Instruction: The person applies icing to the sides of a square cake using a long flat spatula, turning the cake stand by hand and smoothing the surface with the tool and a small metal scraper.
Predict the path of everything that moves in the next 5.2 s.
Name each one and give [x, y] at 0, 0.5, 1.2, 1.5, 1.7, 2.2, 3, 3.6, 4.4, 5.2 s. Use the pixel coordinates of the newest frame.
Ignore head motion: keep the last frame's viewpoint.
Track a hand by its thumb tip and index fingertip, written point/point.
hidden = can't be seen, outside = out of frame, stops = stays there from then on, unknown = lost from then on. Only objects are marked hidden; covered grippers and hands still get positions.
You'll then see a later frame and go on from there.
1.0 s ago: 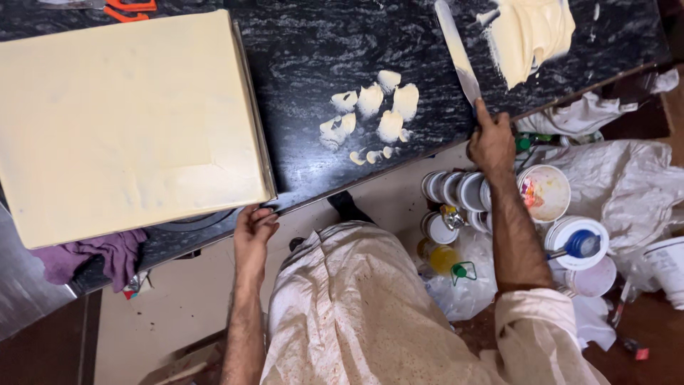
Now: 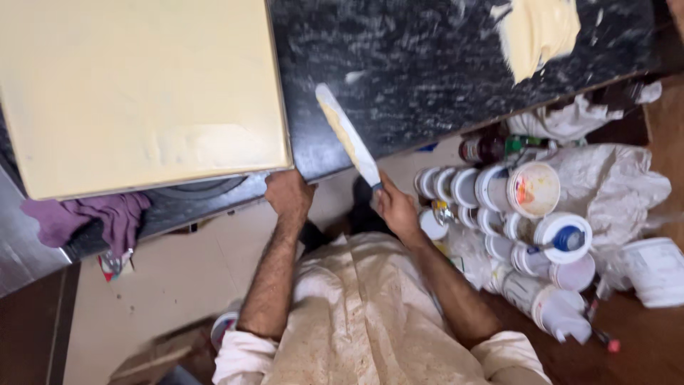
long flat spatula with blue handle: [353, 144] [488, 94] [420, 117] [477, 92] [374, 116] [376, 46] [454, 101] [421, 118] stops
purple cloth: [94, 218] [94, 218] [94, 218] [94, 218] [94, 218] [94, 218] [94, 218] outside [157, 340] outside
left hand: [315, 185]/[293, 176] [289, 174]/[278, 152] [293, 182]/[269, 162] [293, 182]/[271, 160] [295, 180]/[273, 157] [284, 180]/[276, 164] [304, 199]/[285, 187] [103, 198]/[59, 201] [233, 270]/[223, 259] [118, 304]/[127, 290]
right hand: [384, 190]/[387, 167] [476, 155]/[477, 125] [431, 164]/[431, 144] [465, 150]/[474, 130] [402, 171]/[408, 147] [411, 102]/[412, 81] [468, 147]/[467, 129] [327, 243]/[317, 224] [241, 253]/[238, 247] [210, 316]/[186, 286]

